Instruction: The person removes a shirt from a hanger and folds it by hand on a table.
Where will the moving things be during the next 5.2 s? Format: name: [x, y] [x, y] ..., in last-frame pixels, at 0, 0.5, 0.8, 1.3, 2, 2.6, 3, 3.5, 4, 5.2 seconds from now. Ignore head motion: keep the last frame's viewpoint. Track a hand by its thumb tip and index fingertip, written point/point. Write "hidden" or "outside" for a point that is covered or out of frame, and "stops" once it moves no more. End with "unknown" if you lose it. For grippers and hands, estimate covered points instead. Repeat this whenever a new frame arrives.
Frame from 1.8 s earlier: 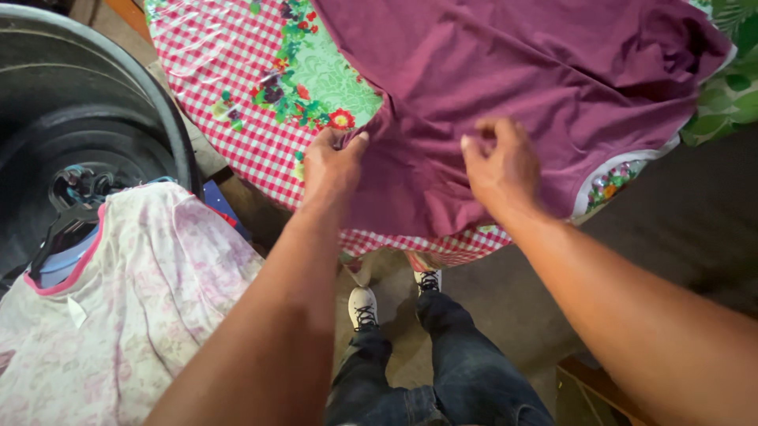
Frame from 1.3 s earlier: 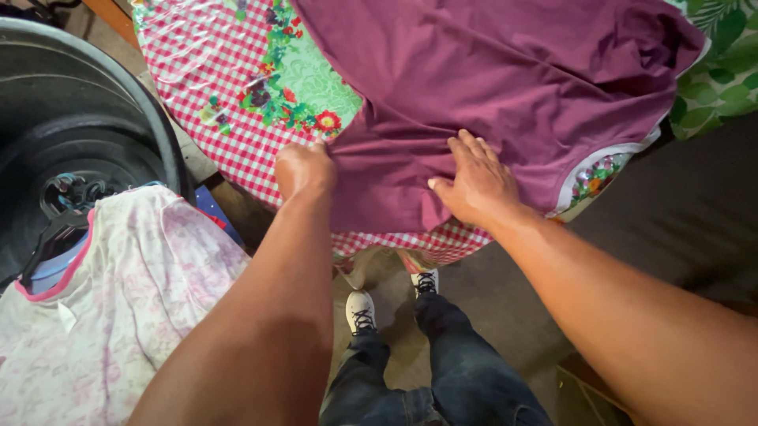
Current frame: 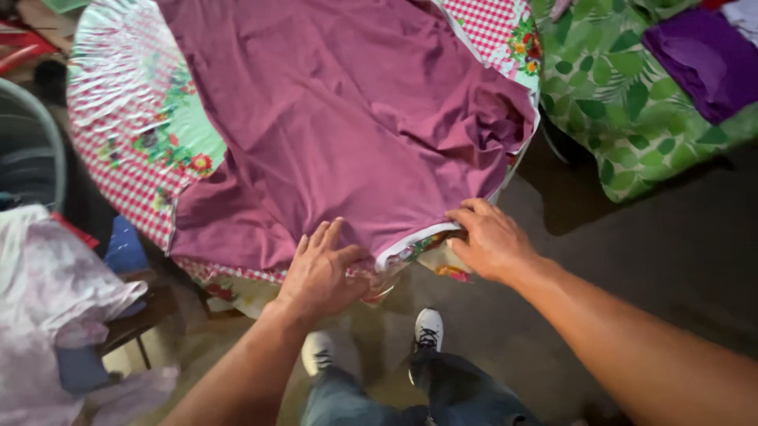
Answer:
mauve T-shirt with white trim: [338, 106] [330, 101] [334, 93] [376, 45] [403, 20] [406, 11] [409, 6] [415, 15] [418, 26] [424, 38]
left hand: [367, 282]/[369, 253] [386, 234]/[378, 220] [444, 162]/[438, 154] [483, 101]/[464, 101] [481, 89]/[471, 98] [529, 82]/[524, 93] [517, 74]/[526, 89] [544, 59]/[545, 65] [529, 71]/[529, 93] [488, 132]/[500, 143]
right hand: [453, 243]/[453, 212] [466, 200]/[466, 182] [508, 125]/[515, 116] [519, 80]/[525, 73] [551, 43]/[549, 40] [526, 13]/[530, 21] outside/[517, 7] outside/[497, 1] [528, 17]/[515, 11] [562, 5]/[550, 7]

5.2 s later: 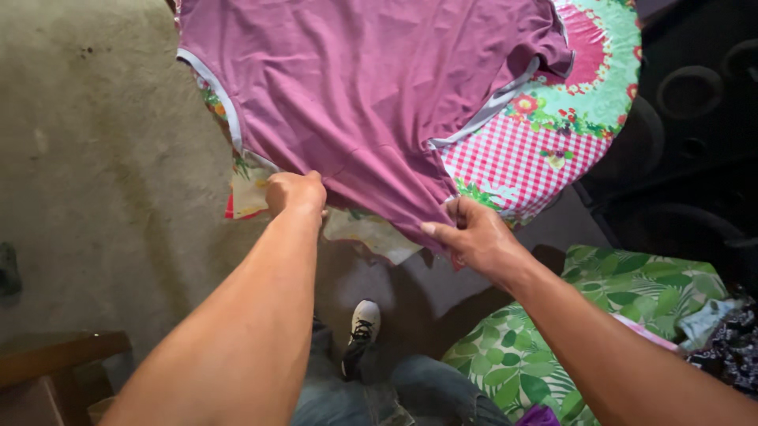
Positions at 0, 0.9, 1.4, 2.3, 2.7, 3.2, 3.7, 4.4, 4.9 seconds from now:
mauve T-shirt with white trim: [367, 59] [372, 56] [382, 53] [381, 59] [368, 57] [367, 69] [363, 75] [391, 60] [406, 79]
left hand: [313, 175]/[303, 190] [291, 167]/[288, 189] [309, 169]/[303, 190] [366, 220]/[360, 227] [260, 151]/[272, 165] [263, 158]/[255, 162] [406, 157]/[394, 155] [427, 205]/[420, 194] [475, 210]/[465, 194]
right hand: [425, 224]/[435, 221] [437, 230]/[448, 233] [465, 198]/[479, 210] [467, 188]/[484, 183] [385, 217]/[385, 177] [388, 225]/[391, 193] [474, 171]/[478, 170] [521, 116]/[525, 137] [572, 142]/[569, 143]

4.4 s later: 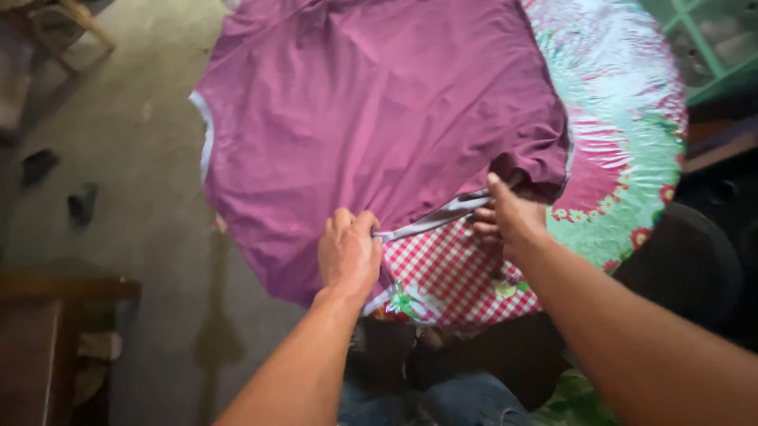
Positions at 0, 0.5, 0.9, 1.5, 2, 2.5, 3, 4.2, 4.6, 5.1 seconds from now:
mauve T-shirt with white trim: [373, 118] [387, 135] [393, 149] [378, 125] [372, 136] [393, 147] [416, 164] [430, 143] [431, 105] [398, 82]
left hand: [379, 238]/[375, 227] [417, 249]/[409, 233] [476, 246]/[469, 230] [409, 239]/[403, 230] [319, 280]/[310, 277] [428, 262]/[419, 239] [446, 294]/[435, 267] [570, 221]/[543, 182] [531, 158]/[486, 130] [481, 138]/[440, 117]
right hand: [494, 182]/[495, 202] [552, 216]/[551, 217] [569, 204]/[567, 207] [572, 197]/[571, 196] [565, 196]/[571, 207] [579, 214]/[594, 217] [607, 245]/[621, 243] [592, 191]/[593, 164] [523, 129]/[524, 92] [464, 118]/[452, 80]

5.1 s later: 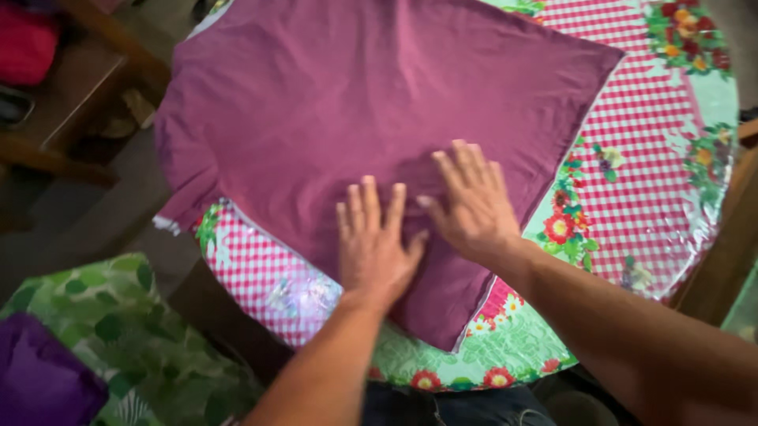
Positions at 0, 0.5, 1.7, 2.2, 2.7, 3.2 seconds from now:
mauve T-shirt with white trim: [367, 124] [355, 144] [387, 145] [384, 105] [377, 73] [354, 47]
left hand: [425, 236]/[396, 186] [425, 193]/[395, 148] [476, 167]/[446, 123] [476, 85]/[445, 43] [467, 42]/[429, 7] [484, 51]/[448, 19]
right hand: [425, 202]/[443, 152] [441, 164]/[456, 121] [482, 130]/[504, 90] [482, 68]/[496, 25] [508, 22]/outside [501, 18]/outside

